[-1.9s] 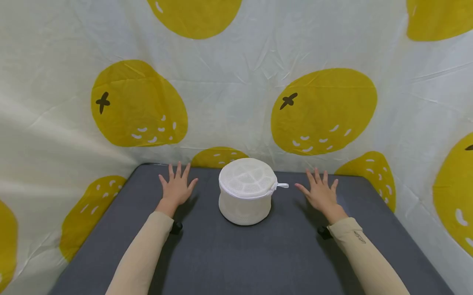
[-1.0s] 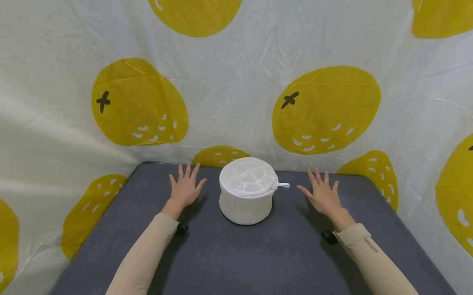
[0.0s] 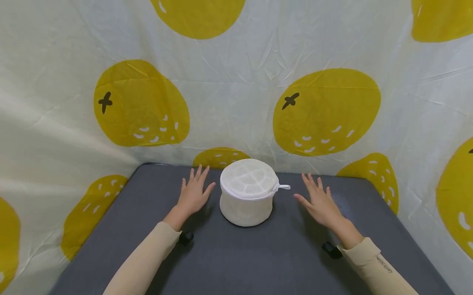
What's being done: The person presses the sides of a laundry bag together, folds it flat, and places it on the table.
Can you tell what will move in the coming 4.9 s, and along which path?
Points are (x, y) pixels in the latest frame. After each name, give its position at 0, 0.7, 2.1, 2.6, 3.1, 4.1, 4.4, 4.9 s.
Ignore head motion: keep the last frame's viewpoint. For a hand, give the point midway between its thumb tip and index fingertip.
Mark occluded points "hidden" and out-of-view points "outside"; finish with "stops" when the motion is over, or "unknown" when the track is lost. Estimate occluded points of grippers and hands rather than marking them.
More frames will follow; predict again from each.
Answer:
left hand: (216, 176) (219, 177) (225, 177) (228, 176) (229, 178) (231, 181) stops
right hand: (304, 185) (297, 188) (282, 181) (280, 180) (279, 183) (278, 185) stops

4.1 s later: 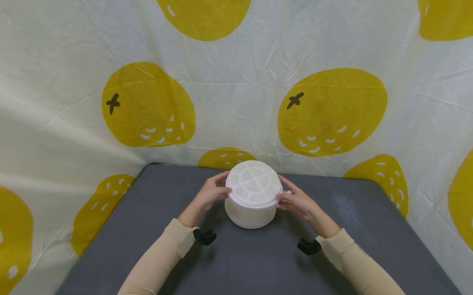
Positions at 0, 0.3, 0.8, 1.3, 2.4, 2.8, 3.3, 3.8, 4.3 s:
left hand: (235, 181) (235, 182) (234, 184) (234, 186) (235, 192) (235, 193) (235, 194) stops
right hand: (283, 186) (282, 186) (280, 188) (279, 191) (279, 195) (279, 196) stops

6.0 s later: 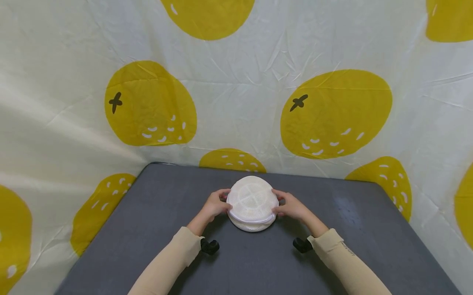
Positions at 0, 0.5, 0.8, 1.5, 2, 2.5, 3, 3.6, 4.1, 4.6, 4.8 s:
left hand: (236, 201) (236, 202) (236, 201) (237, 201) (245, 202) (254, 202) unknown
right hand: (277, 202) (277, 203) (277, 204) (277, 202) (274, 203) (264, 200) (259, 201) (259, 204) stops

